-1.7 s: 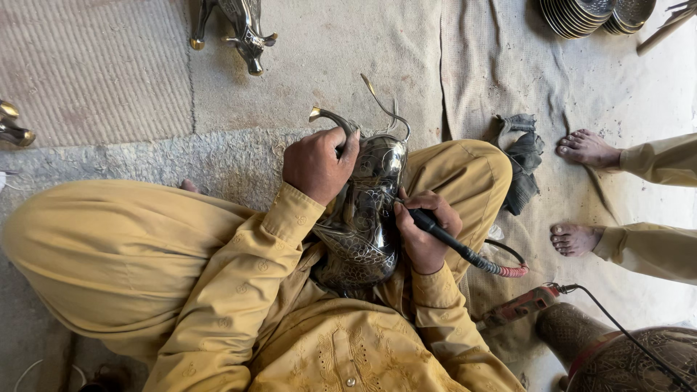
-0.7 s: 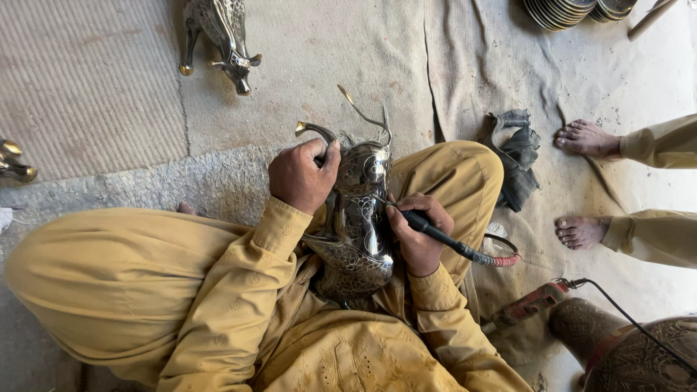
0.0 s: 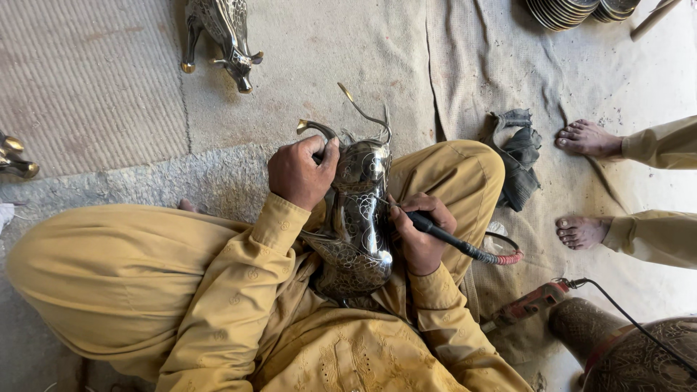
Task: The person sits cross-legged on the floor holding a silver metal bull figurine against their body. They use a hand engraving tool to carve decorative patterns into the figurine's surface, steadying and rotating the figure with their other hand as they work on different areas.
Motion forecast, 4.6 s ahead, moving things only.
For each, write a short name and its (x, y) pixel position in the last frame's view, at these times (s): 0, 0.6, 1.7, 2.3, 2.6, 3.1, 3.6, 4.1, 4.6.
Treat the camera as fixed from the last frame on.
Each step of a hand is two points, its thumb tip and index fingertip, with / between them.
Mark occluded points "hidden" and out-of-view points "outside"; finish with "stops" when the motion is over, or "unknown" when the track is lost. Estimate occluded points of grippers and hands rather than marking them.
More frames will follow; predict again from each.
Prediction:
black engraving tool with flexible shaft: (429, 226) (429, 228) (429, 244) (430, 233) (427, 231) (426, 232) stops
left hand: (338, 140)/(321, 161) (335, 140)/(319, 163) (354, 145)/(337, 161) (368, 166)/(344, 159) stops
right hand: (397, 208)/(406, 210) (397, 211)/(405, 217) (396, 223)/(408, 223) (397, 211)/(406, 217) (392, 211)/(403, 215) (391, 212)/(401, 214) (385, 215)/(395, 214) stops

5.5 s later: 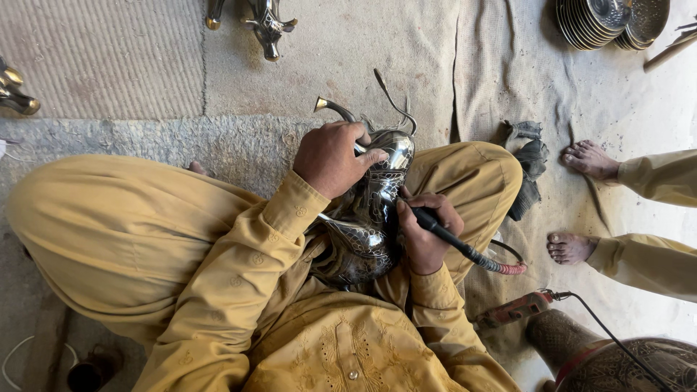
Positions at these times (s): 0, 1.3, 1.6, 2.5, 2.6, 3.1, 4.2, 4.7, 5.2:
black engraving tool with flexible shaft: (436, 228) (432, 222) (428, 220) stops
right hand: (404, 200)/(410, 204) (398, 200)/(405, 202) (394, 199)/(403, 199) (387, 200)/(397, 197) (388, 198)/(397, 196) (385, 200)/(394, 196) (390, 199)/(397, 202) (388, 200)/(396, 198) (387, 202)/(393, 203)

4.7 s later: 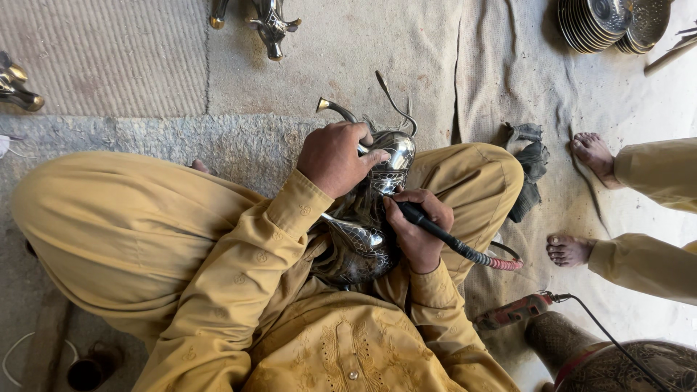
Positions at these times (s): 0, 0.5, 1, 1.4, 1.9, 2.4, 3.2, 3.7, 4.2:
silver metal bull figurine: (369, 206) (369, 205) (373, 199) (363, 182) stops
black engraving tool with flexible shaft: (424, 222) (425, 222) (455, 233) (456, 246) (434, 238) (425, 235) (427, 222) stops
left hand: (388, 158)/(364, 147) (386, 158)/(363, 145) (381, 122)/(347, 141) (355, 83)/(329, 118) (337, 91)/(329, 115) (343, 137)/(324, 137) (346, 146)/(322, 139) stops
right hand: (389, 200)/(397, 199) (388, 202)/(394, 203) (427, 205)/(438, 208) (429, 220)/(441, 223) (405, 218)/(415, 218) (398, 212)/(413, 212) (399, 199)/(411, 203) stops

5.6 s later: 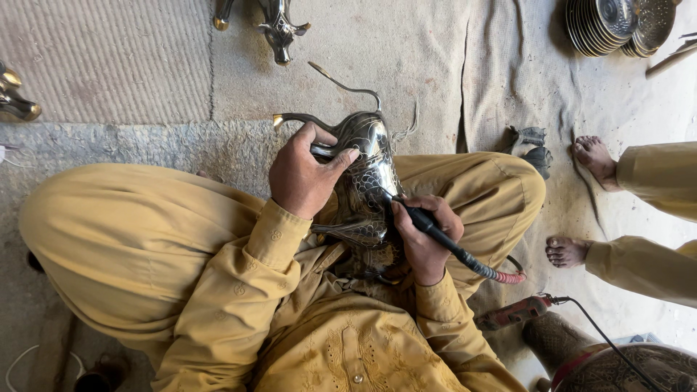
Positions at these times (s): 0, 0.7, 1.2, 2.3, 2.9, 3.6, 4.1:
black engraving tool with flexible shaft: (428, 226) (424, 231) (422, 230) (418, 235) (420, 237) (421, 242) (428, 242)
right hand: (397, 204)/(410, 202) (391, 205)/(401, 208) (388, 207)/(399, 205) (384, 214)/(395, 211) (385, 214)/(397, 214) (388, 219)/(398, 221) (395, 219)/(405, 223)

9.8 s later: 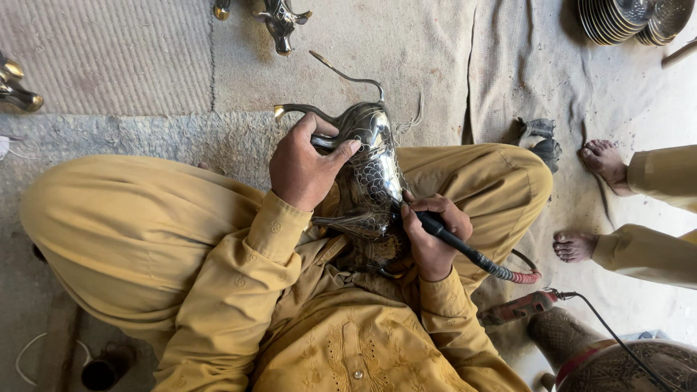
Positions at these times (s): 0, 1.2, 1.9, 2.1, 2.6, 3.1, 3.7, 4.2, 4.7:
silver metal bull figurine: (370, 183) (370, 183) (368, 183) (368, 183) (365, 187) (354, 192) stops
black engraving tool with flexible shaft: (437, 229) (428, 223) (438, 224) (439, 225) (448, 235) (431, 248) (433, 234) stops
left hand: (358, 143)/(332, 134) (358, 144)/(333, 135) (355, 143)/(331, 133) (356, 142)/(331, 134) (332, 115)/(317, 133) (321, 106)/(314, 134) (325, 113)/(312, 142) stops
right hand: (406, 205)/(414, 208) (395, 204)/(404, 200) (408, 201)/(415, 204) (409, 204)/(416, 205) (419, 210)/(430, 213) (397, 225)/(413, 226) (401, 210)/(413, 213) (402, 217)/(414, 219) (401, 216)/(411, 220)

